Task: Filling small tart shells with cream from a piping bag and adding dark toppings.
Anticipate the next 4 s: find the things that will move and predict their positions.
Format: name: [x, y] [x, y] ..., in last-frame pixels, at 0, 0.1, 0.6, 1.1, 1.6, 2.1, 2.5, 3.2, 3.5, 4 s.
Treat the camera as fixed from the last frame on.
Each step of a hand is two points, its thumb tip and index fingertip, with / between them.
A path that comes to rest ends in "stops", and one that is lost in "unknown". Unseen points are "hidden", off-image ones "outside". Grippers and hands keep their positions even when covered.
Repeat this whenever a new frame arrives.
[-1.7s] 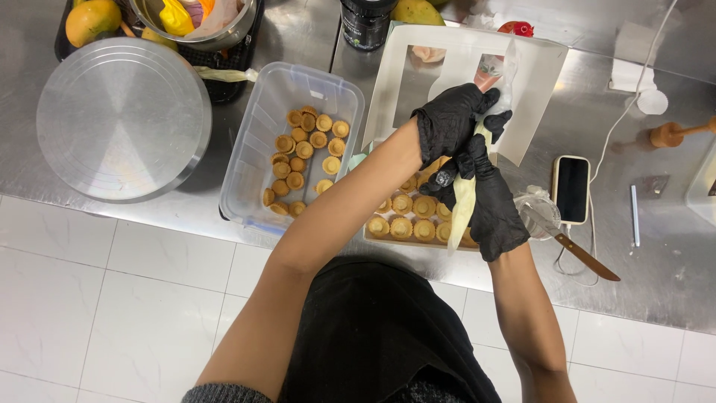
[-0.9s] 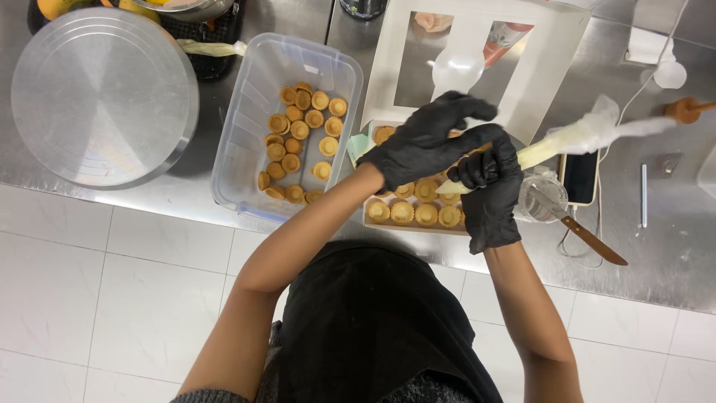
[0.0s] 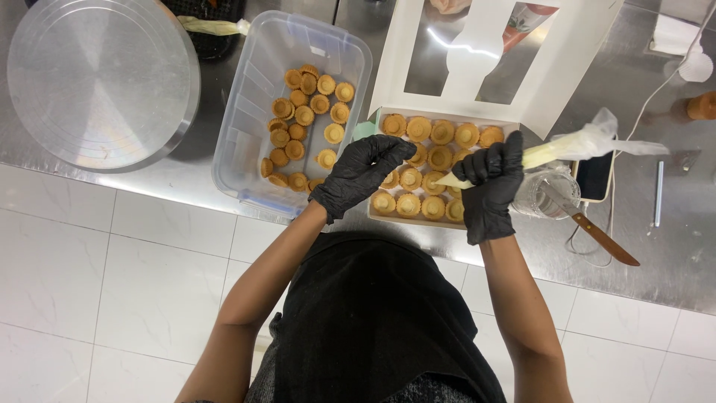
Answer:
piping bag of pale yellow cream: [529, 158] [544, 166] [508, 186] [522, 186] [426, 129] [359, 132] stops
left hand: [403, 156]/[410, 150] [398, 155]/[406, 149] [410, 170]/[427, 157] [417, 181]/[432, 164] [432, 174]/[440, 150] [397, 168]/[402, 150] stops
right hand: [516, 136]/[498, 171] [532, 143]/[509, 181] [488, 168]/[478, 200] [504, 171]/[491, 203] [463, 185]/[470, 146] [444, 192]/[435, 160] [445, 194]/[433, 163] [448, 195]/[435, 169] [448, 217]/[444, 196] [439, 219]/[432, 196]

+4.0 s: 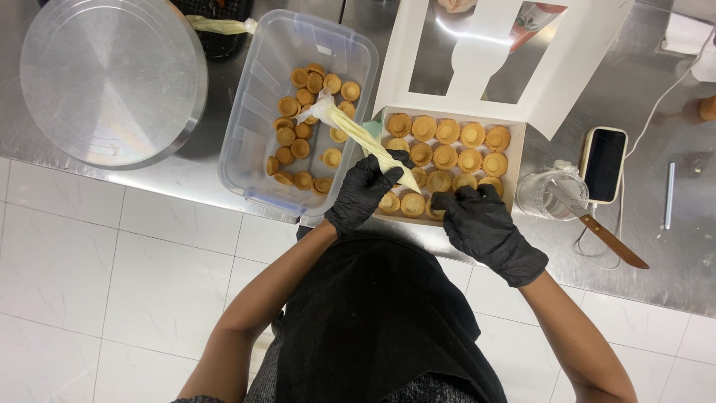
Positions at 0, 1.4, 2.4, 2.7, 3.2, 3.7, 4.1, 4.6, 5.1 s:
piping bag of pale yellow cream: [366, 140] [448, 139] [433, 136] [431, 133] [428, 114] [429, 135] [434, 223] [426, 186] [454, 253]
left hand: [399, 175]/[405, 159] [484, 143]/[470, 171] [475, 133]/[468, 165] [474, 125]/[465, 163] [471, 98]/[458, 148] [480, 124]/[472, 180] [505, 211]/[511, 210] [489, 195]/[491, 209] [524, 232]/[543, 214]
right hand: [445, 225]/[438, 202] [539, 220]/[535, 212] [461, 191]/[480, 182] [468, 188]/[482, 182] [479, 201]/[489, 186] [479, 209]/[494, 197] [494, 210]/[516, 191] [470, 221]/[482, 209] [487, 228]/[490, 208]

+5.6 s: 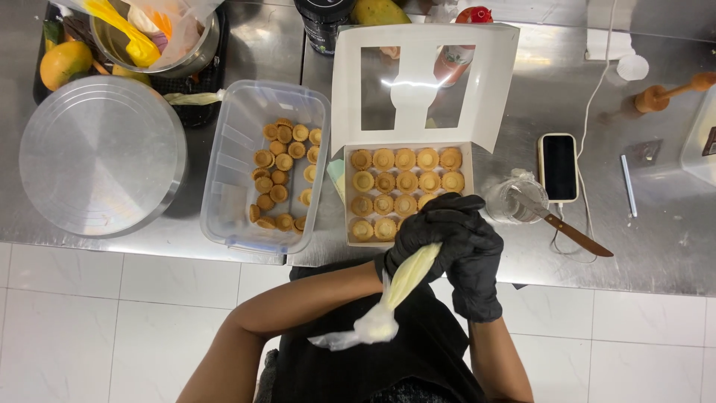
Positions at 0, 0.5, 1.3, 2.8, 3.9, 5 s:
piping bag of pale yellow cream: [412, 271] [417, 180] [413, 180] [384, 194] [363, 186] [417, 185]
left hand: [454, 233]/[469, 206] [462, 158]/[479, 172] [450, 172]/[439, 194] [427, 176]/[429, 196] [394, 166]/[403, 192] [451, 176]/[449, 204]
right hand: [450, 231]/[446, 214] [449, 236]/[454, 226] [477, 233]/[476, 220] [440, 221]/[435, 199] [440, 218]/[431, 204] [432, 220]/[438, 223]

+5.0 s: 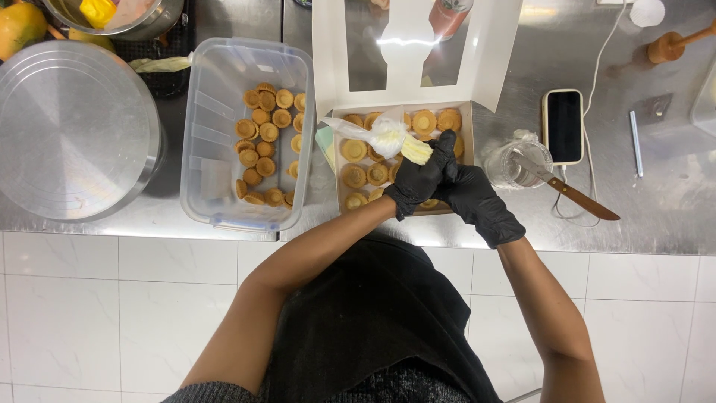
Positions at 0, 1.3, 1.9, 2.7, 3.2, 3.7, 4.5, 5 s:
piping bag of pale yellow cream: [415, 151] [428, 154] [417, 134] [421, 136] [405, 164] [400, 188] [388, 183] [388, 176]
left hand: [452, 139]/[449, 170] [463, 148]/[462, 171] [452, 128]/[452, 153] [455, 134]/[449, 159] [448, 156]/[453, 171] [443, 180]/[444, 194] [427, 172]/[435, 181] [425, 167]/[433, 170]
right hand: [432, 188]/[438, 191] [440, 192]/[453, 201] [439, 184]/[439, 188] [435, 190]/[439, 187] [454, 190]/[464, 199] [451, 208]/[479, 236] [455, 209]/[450, 207] [444, 221]/[462, 224]

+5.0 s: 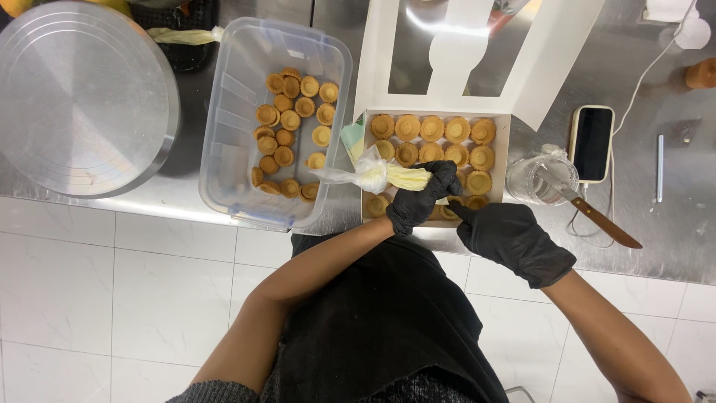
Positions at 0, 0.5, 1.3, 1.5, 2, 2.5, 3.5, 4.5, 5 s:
piping bag of pale yellow cream: [408, 178] [411, 175] [411, 173] [411, 173] [406, 174] [390, 141] [482, 141] [473, 114] [465, 112]
left hand: [449, 174]/[456, 177] [450, 173]/[459, 171] [450, 170]/[458, 168] [449, 172]/[458, 168] [447, 169]/[454, 177] [433, 131]/[439, 148] [517, 152]/[515, 153] [511, 110]/[495, 136] [500, 106]/[488, 131]
right hand: [461, 231]/[478, 235] [463, 228]/[472, 227] [463, 230]/[468, 224] [461, 232]/[464, 222] [448, 237]/[447, 210] [434, 220]/[439, 208] [470, 180]/[496, 142] [462, 166]/[476, 146] [465, 161]/[475, 149]

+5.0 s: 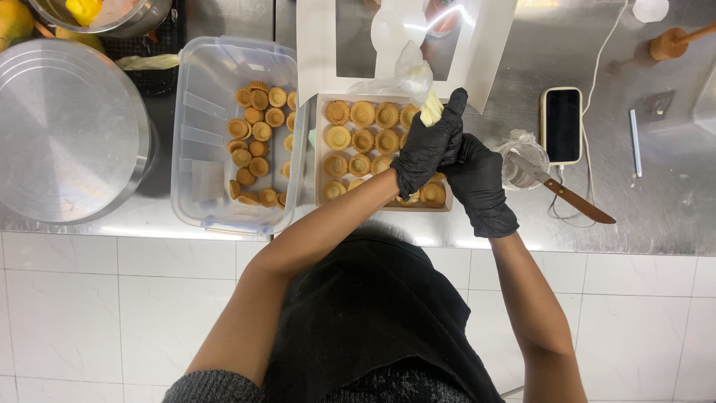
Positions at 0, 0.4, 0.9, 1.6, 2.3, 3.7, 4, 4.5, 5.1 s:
piping bag of pale yellow cream: [431, 111] [415, 106] [359, 114] [346, 128] [348, 127] stops
left hand: [462, 101]/[454, 127] [446, 95]/[438, 128] [379, 92]/[387, 133] [365, 106]/[369, 143] [367, 106]/[372, 143] stops
right hand: [440, 158]/[447, 146] [442, 164]/[454, 132] [437, 193]/[437, 162] [440, 185]/[441, 170] [436, 190]/[438, 171] [419, 223]/[437, 191] [417, 224]/[441, 193] [421, 201]/[437, 168] [427, 195]/[445, 163]

